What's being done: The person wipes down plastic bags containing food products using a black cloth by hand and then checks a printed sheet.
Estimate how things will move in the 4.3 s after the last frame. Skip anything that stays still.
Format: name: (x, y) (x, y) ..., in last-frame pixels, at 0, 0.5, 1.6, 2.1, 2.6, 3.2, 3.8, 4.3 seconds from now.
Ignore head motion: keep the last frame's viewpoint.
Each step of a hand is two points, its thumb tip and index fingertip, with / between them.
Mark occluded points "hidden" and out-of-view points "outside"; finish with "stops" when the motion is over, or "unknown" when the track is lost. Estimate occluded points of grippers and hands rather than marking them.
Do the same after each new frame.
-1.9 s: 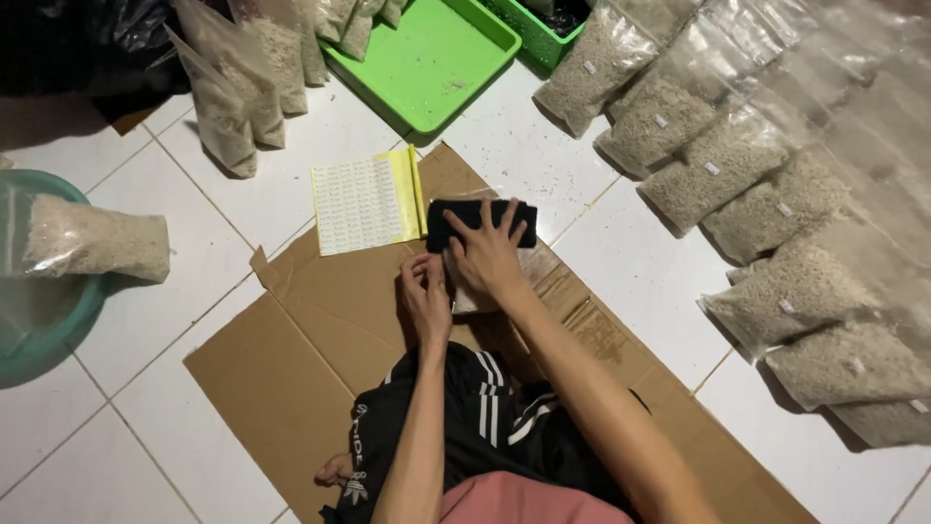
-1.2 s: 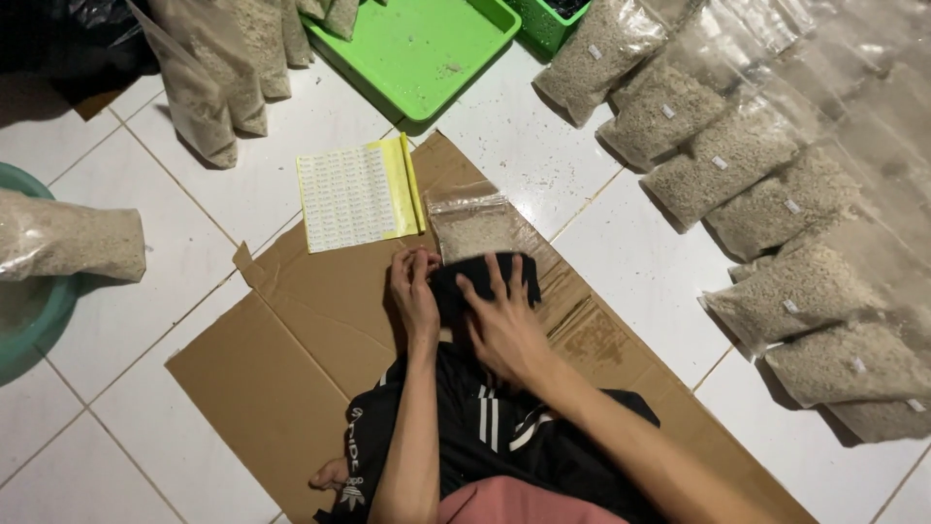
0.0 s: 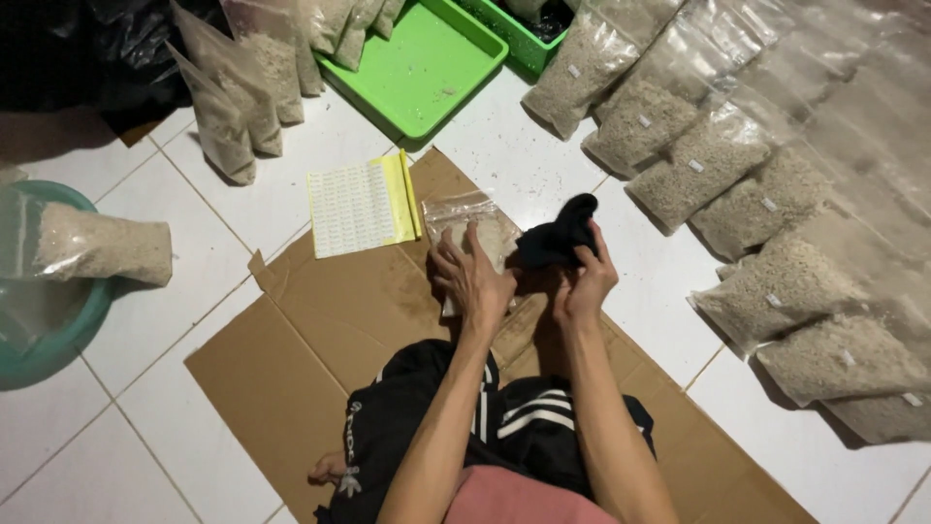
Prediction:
black cloth: (559, 239) (537, 230) (531, 215) (560, 214) (548, 226) (463, 256) (486, 265) (593, 224)
clear zip bag of grain: (471, 245) (437, 239) (503, 268) (506, 254) (447, 230) (436, 224) (349, 249) (365, 239)
left hand: (511, 273)/(473, 225) (455, 248)/(401, 215) (500, 279)/(481, 235) (510, 283)/(479, 248) (466, 235)/(434, 235) (431, 259)/(423, 238) (352, 257)/(344, 266) (363, 255)/(361, 257)
right hand: (575, 248)/(595, 221) (550, 247)/(553, 233) (521, 206)/(515, 204) (535, 210)/(557, 206) (545, 218)/(565, 201) (483, 287)/(466, 220) (510, 279)/(497, 222) (595, 252)/(608, 211)

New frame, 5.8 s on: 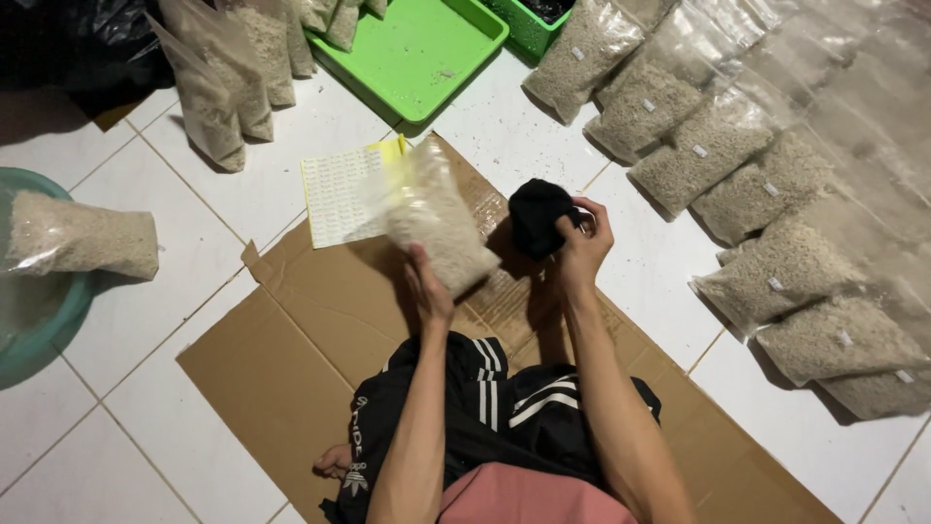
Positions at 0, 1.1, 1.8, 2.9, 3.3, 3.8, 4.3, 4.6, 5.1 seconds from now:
black cloth: (541, 217) (494, 222) (566, 226) (585, 224) (468, 217) (482, 223) (477, 219) (480, 224) (504, 236)
clear zip bag of grain: (433, 223) (471, 229) (463, 228) (472, 232) (457, 233) (460, 234) (453, 233) stops
left hand: (420, 236)/(419, 234) (455, 241)/(456, 238) (439, 238)/(441, 229) (439, 244)/(439, 231) (452, 245)/(435, 226) (458, 247)/(440, 233) (457, 235)/(431, 231) stops
right hand: (559, 218)/(577, 199) (473, 248)/(512, 186) (617, 225)/(571, 195) (613, 206)/(578, 198) (469, 245)/(516, 197) (471, 260)/(512, 205) (475, 259)/(503, 204) (496, 257)/(504, 207) (548, 226)/(537, 211)

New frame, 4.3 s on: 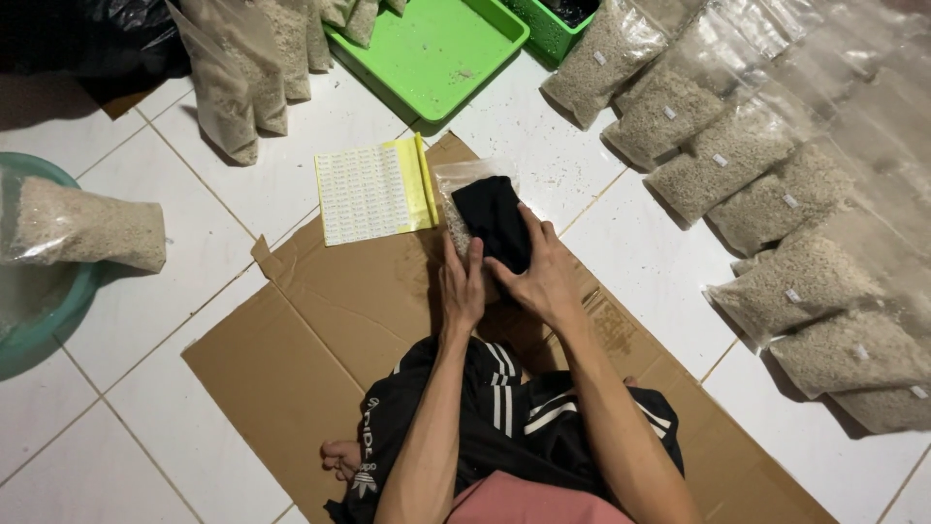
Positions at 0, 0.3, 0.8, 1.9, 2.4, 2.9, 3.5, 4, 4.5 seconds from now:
black cloth: (493, 223) (497, 227) (518, 241) (574, 239) (488, 247) (508, 252) (557, 213) (531, 220) (544, 235)
clear zip bag of grain: (468, 236) (466, 235) (465, 237) (480, 240) (484, 214) (516, 217) (567, 256) (558, 251) (590, 237)
left hand: (475, 239)/(445, 233) (476, 239)/(447, 233) (475, 238)/(447, 236) (472, 245)/(444, 235) (470, 261)/(457, 251) (475, 254)/(470, 236) (596, 240)/(589, 195) (545, 242)/(550, 202) (567, 262)/(586, 226)
right hand: (490, 263)/(520, 208) (512, 261)/(521, 211) (564, 232)/(552, 216) (585, 224)/(613, 203) (540, 231)/(543, 222) (550, 247)/(522, 231) (621, 237)/(542, 214) (607, 236)/(542, 211) (634, 232)/(569, 202)

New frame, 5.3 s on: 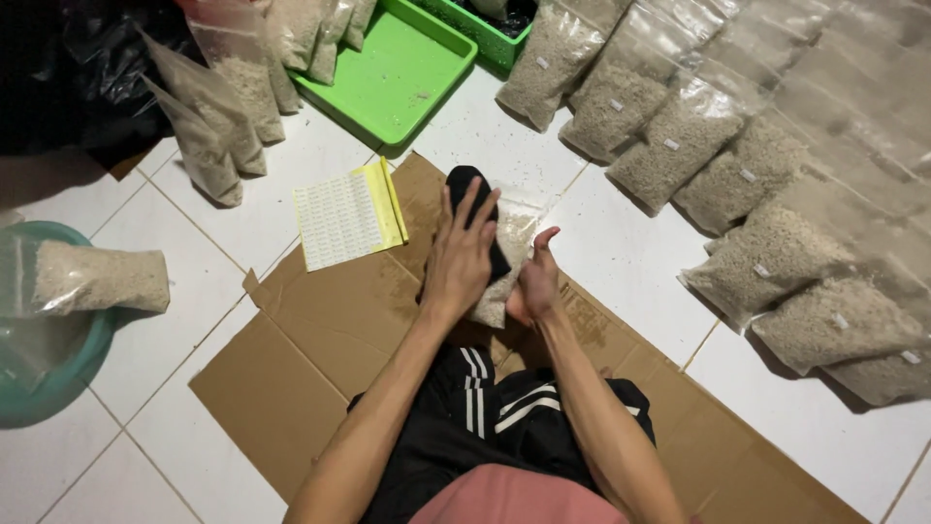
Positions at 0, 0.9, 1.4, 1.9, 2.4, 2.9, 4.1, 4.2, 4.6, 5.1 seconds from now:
black cloth: (473, 218) (491, 231) (459, 276) (469, 294) (485, 247) (508, 252) (355, 325) (362, 329) stops
clear zip bag of grain: (509, 247) (550, 239) (534, 232) (482, 239) (521, 197) (543, 198) (525, 235) (517, 239) (451, 254) (427, 260)
left hand: (496, 230)/(502, 195) (557, 247)/(550, 206) (416, 277)/(417, 249) (488, 275)/(466, 252) (551, 298)/(551, 241) (561, 289)/(580, 250) (400, 305)/(408, 271) (438, 293)/(426, 265) (472, 272)/(446, 263) (447, 273)/(438, 272)
right hand: (566, 223)/(498, 212) (585, 230)/(516, 207) (572, 230)/(552, 218) (504, 228)/(551, 199) (533, 216)/(497, 201) (568, 219)/(514, 200) (574, 219)/(500, 195) (563, 223)/(499, 210) (509, 235)/(519, 242) (460, 261)/(484, 222)

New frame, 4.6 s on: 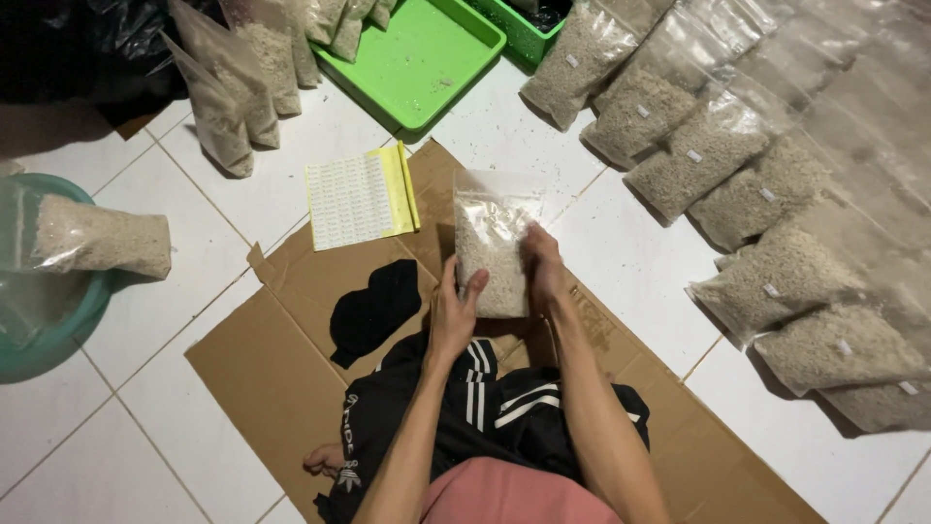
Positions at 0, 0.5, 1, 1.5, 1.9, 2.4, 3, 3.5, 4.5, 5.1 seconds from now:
clear zip bag of grain: (495, 250) (462, 254) (443, 249) (439, 266) stops
yellow printed label sheet: (359, 198) (359, 198) (359, 198) (362, 198) (377, 201) (441, 220) (425, 227) (423, 227) (428, 221) (419, 216)
left hand: (486, 267)/(457, 256) (458, 266)/(447, 264) (443, 261)/(440, 257) (418, 270)/(402, 251) (411, 257)/(397, 242) (442, 259)/(435, 253) (448, 258)/(436, 258) (443, 256)/(416, 243) (436, 254)/(425, 251) (450, 257)/(431, 250)
right hand: (524, 233)/(533, 241) (472, 256)/(498, 218) (500, 235)/(515, 211) (422, 233)/(410, 216) (427, 218)/(427, 207) (481, 264)/(487, 246) (461, 254)/(471, 251) (457, 259)/(467, 253) (462, 264)/(471, 262) (457, 259)/(466, 262)

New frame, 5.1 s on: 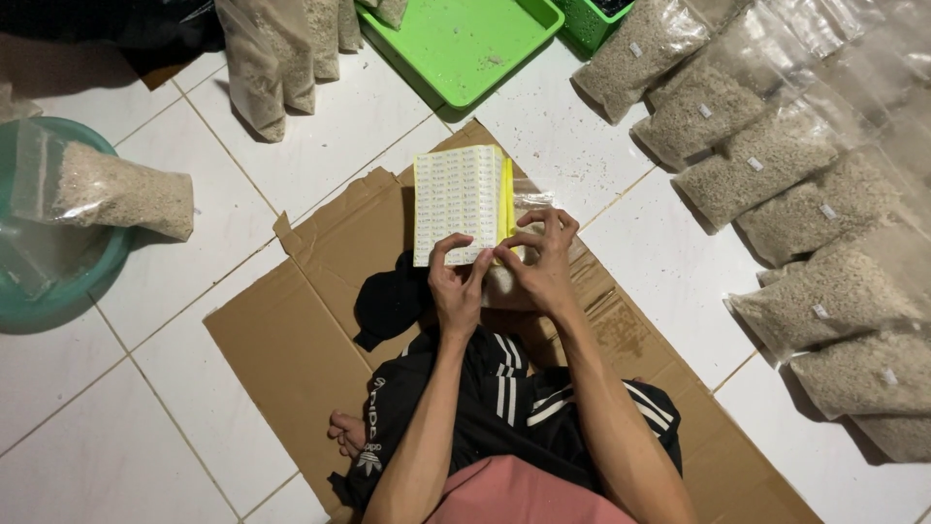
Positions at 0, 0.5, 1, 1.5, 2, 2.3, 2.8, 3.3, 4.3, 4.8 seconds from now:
clear zip bag of grain: (512, 269) (512, 269) (512, 269) (512, 269) (512, 269) (512, 269) (512, 269) (512, 269) (514, 243) (518, 241)
yellow printed label sheet: (463, 204) (465, 204) (460, 208) (456, 204) (452, 204) (450, 202) (448, 203) (449, 203) (416, 223) (416, 223)
left hand: (491, 249)/(471, 240) (493, 250)/(473, 240) (504, 256)/(475, 239) (503, 255)/(478, 239) (498, 256)/(480, 240) (496, 255)/(480, 239) (494, 254)/(477, 240) (495, 253)/(478, 240) (503, 244)/(488, 232) (508, 243)/(490, 230)
right hand: (494, 251)/(503, 254) (502, 249)/(508, 252) (501, 250)/(509, 249) (502, 248)/(507, 248) (499, 249)/(508, 250) (499, 249)/(508, 251) (498, 252)/(505, 253) (496, 252)/(504, 251) (522, 254)/(529, 254) (524, 256)/(530, 254)

